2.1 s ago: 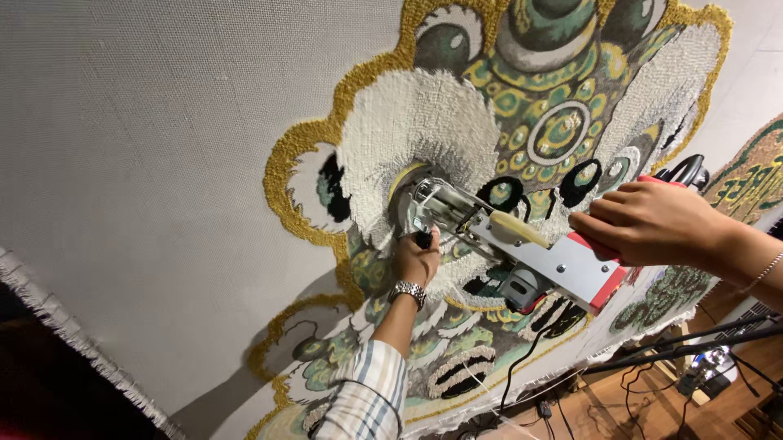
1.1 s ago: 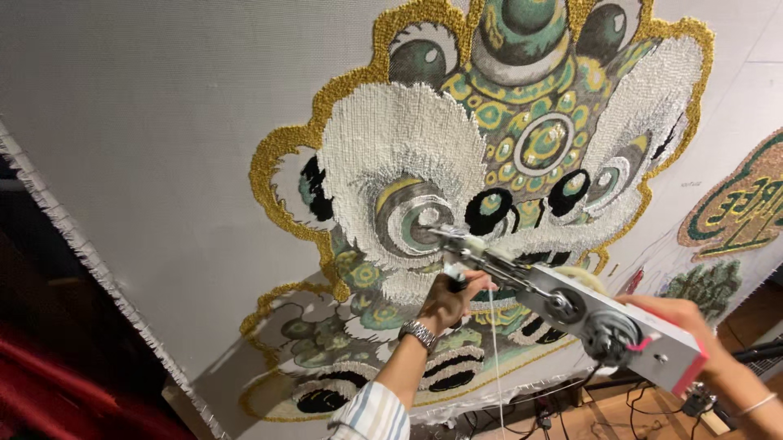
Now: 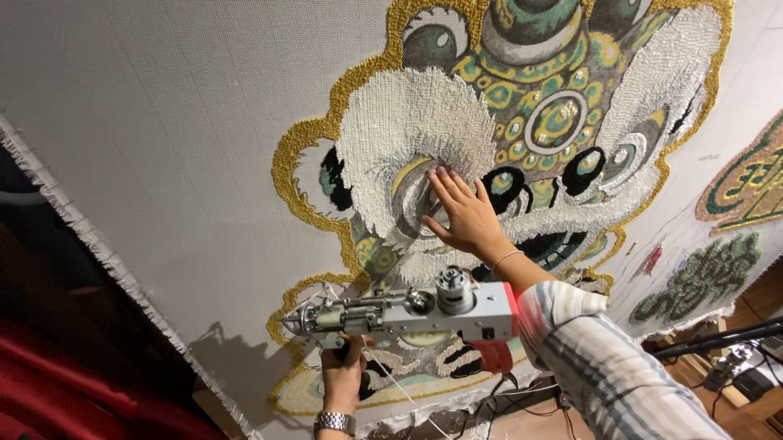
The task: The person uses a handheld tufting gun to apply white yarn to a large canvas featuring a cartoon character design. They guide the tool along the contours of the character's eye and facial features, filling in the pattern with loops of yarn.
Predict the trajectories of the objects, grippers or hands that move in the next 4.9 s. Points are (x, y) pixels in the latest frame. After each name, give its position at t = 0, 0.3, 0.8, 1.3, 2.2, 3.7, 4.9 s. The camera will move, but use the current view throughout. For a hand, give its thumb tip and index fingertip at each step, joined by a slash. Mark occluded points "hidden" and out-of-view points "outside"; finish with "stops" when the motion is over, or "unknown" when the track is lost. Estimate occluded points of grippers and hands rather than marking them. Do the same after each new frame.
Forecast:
grey and red tufting gun: (422, 315) (428, 319) (470, 298) (565, 295) (546, 252) (498, 297) (595, 280)
left hand: (361, 335)/(369, 346) (364, 329)/(375, 347) (402, 317)/(411, 325) (488, 316)/(491, 306) (470, 254)/(477, 265) (439, 304)/(434, 304) (521, 283)/(497, 274)
right hand: (423, 220)/(432, 170) (436, 226)/(432, 175) (564, 284)/(519, 288) (640, 304)/(608, 319) (594, 354)/(590, 342) (646, 246)/(635, 244) (638, 311)/(634, 314)

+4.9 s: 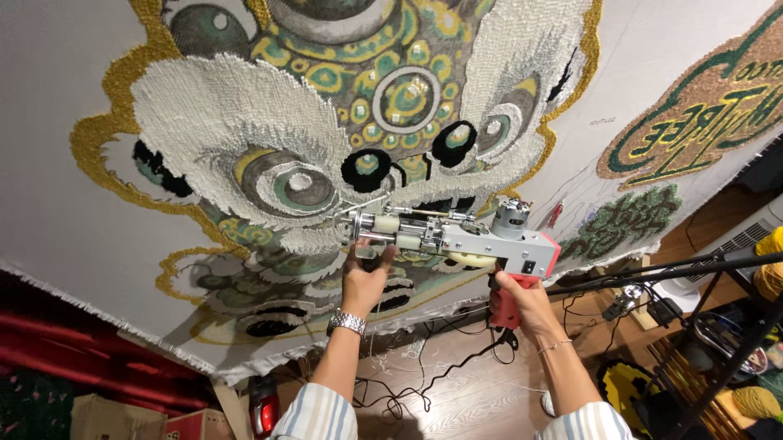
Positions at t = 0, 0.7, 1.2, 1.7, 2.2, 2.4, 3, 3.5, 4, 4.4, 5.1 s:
grey and red tufting gun: (467, 244) (486, 241) (508, 240) (501, 238) (487, 245) (471, 246) (449, 246) (433, 241) (426, 232) (411, 218) (387, 209)
left hand: (393, 250)/(377, 240) (412, 253)/(411, 250) (425, 244)/(430, 243) (426, 255)/(427, 261) (415, 257)/(420, 260) (397, 254)/(402, 256) (371, 247)/(376, 243) (368, 232)/(369, 235) (365, 225)/(367, 227) (360, 215)/(363, 216) (320, 202)/(319, 200)
right hand: (500, 276)/(503, 277) (524, 275)/(529, 274) (542, 273)/(543, 267) (539, 271)/(541, 274) (525, 280)/(524, 280) (515, 284)/(502, 279) (470, 298)/(467, 292) (442, 294)/(449, 288) (429, 284)/(437, 293) (402, 272)/(421, 267) (387, 268)/(403, 243)

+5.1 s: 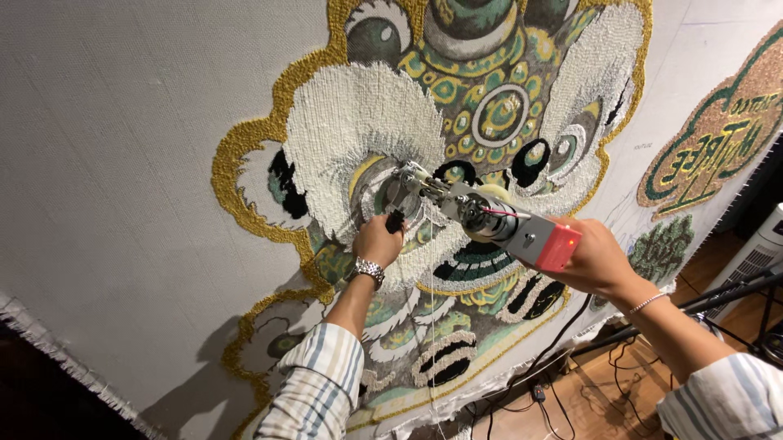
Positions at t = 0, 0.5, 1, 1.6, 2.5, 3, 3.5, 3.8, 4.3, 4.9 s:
grey and red tufting gun: (492, 216) (486, 217) (483, 219) (485, 221) (479, 227) (498, 231) (571, 217) (556, 219) (552, 220) (540, 215)
left hand: (398, 229)/(394, 229) (401, 224)/(396, 234) (396, 225)/(389, 232) (390, 231)/(391, 239) (390, 228)/(390, 236) (431, 231)/(427, 246) (475, 240)/(474, 245) (470, 244)/(470, 252) (465, 245)/(466, 253) (454, 250)/(448, 258)
right hand: (525, 261)/(532, 236) (534, 260)/(529, 226) (535, 251)/(526, 217) (532, 246)/(522, 210) (537, 244)/(518, 213) (554, 260)/(533, 215) (609, 271)/(615, 234) (595, 272)/(602, 242) (586, 268)/(602, 268) (572, 258)/(586, 257)

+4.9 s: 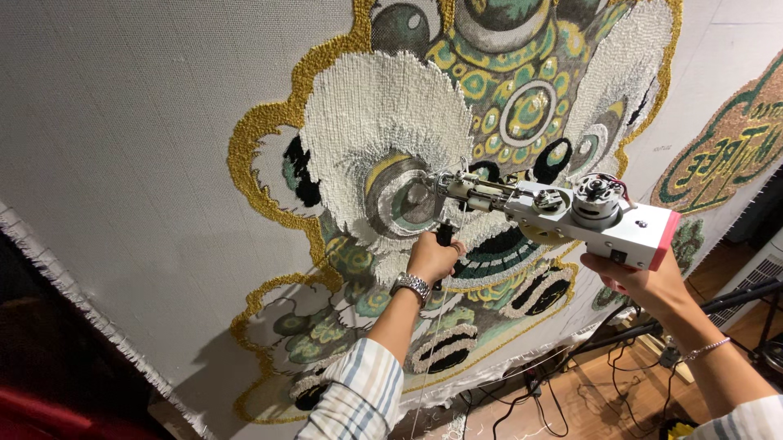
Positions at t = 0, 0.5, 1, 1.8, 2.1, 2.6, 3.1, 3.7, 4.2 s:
grey and red tufting gun: (553, 213) (534, 204) (506, 201) (495, 206) (492, 209) (485, 215) (505, 217) (564, 223) (539, 238)
left hand: (461, 244)/(455, 251) (456, 236)/(444, 246) (423, 207)/(411, 220) (420, 206)/(412, 224) (418, 206)/(410, 224) (413, 205)/(396, 222) (428, 217)/(432, 223) (471, 235)/(471, 253) (448, 257)/(454, 259)
right hand: (583, 259)/(598, 259) (562, 251)/(571, 224) (546, 242)/(543, 204) (547, 236)/(546, 203) (544, 231)/(534, 195) (542, 231)/(529, 199) (559, 237)/(545, 197) (602, 284)/(590, 271) (575, 292)/(553, 289)

